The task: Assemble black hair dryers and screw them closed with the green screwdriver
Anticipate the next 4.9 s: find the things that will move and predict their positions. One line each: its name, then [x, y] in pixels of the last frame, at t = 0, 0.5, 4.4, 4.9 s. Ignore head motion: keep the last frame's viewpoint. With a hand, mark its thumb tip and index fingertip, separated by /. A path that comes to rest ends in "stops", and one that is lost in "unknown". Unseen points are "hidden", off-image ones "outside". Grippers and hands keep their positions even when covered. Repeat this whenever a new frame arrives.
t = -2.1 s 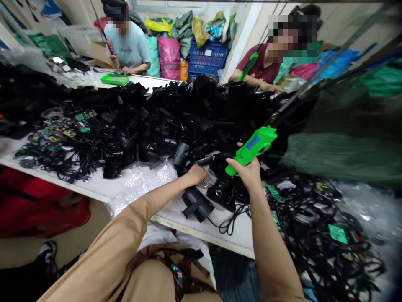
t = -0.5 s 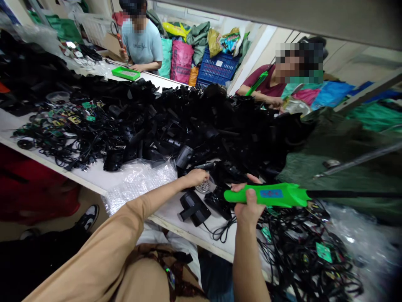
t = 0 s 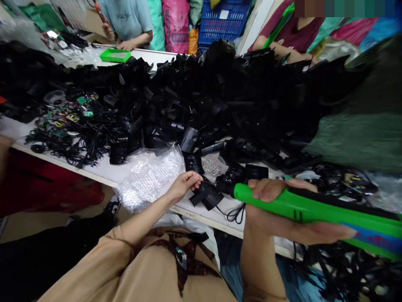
green electric screwdriver: [327, 220] [319, 216] hidden hidden
right hand: [354, 232]/[293, 183] [336, 224]/[285, 181] unknown

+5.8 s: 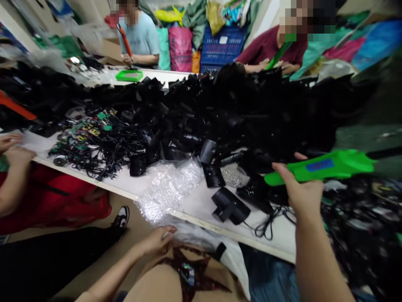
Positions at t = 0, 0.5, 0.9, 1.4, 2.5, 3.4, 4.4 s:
green electric screwdriver: [319, 168] [322, 162] [317, 164] [319, 171] [298, 128] stops
black hair dryer with cord: [230, 206] [230, 206] [230, 206] [233, 207] [233, 209] [227, 210] [222, 209]
left hand: [174, 237]/[178, 233] [188, 223]/[192, 222] [210, 202]/[213, 199] [225, 196]/[231, 192] [226, 212]/[236, 193] [220, 203]/[227, 194] [233, 208]/[235, 202]
right hand: [278, 167]/[294, 155] [277, 171]/[296, 154] [279, 175]/[292, 155] [279, 177]/[287, 158] [240, 222]/[250, 200] [238, 225]/[244, 209] [247, 222]/[236, 205]

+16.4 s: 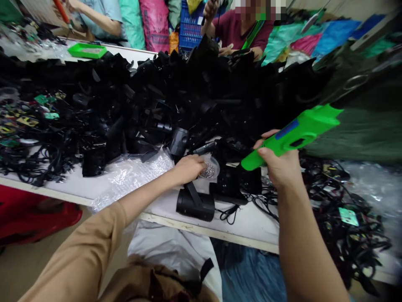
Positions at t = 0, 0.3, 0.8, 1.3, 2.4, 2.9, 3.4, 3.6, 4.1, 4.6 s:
green electric screwdriver: [291, 137] [303, 143] [326, 180] [293, 214] hidden [262, 223] [257, 238] [262, 240] [254, 229] [239, 217]
left hand: [203, 169]/[202, 170] [205, 164]/[205, 166] [208, 164]/[208, 166] [187, 206]/[188, 191] [193, 218]/[190, 192] [196, 219]/[195, 194] [199, 209]/[199, 208] [201, 213]/[199, 201] [197, 220]/[191, 198] [196, 219]/[192, 198]
right hand: [255, 149]/[261, 136] [270, 151]/[272, 126] [342, 179]/[292, 159] [361, 246]/[274, 192] unknown

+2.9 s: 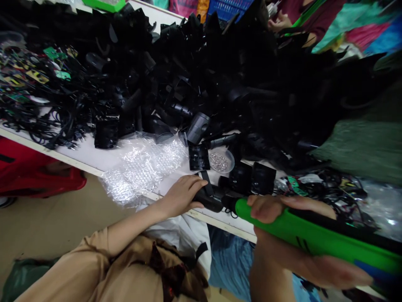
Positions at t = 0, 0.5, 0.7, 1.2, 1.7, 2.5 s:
green electric screwdriver: [327, 237] [327, 255] [331, 257] [316, 242] [297, 225] [271, 202]
left hand: [207, 208]/[209, 184] [213, 199]/[211, 198] [214, 203]/[212, 191] [207, 208]/[204, 187] stops

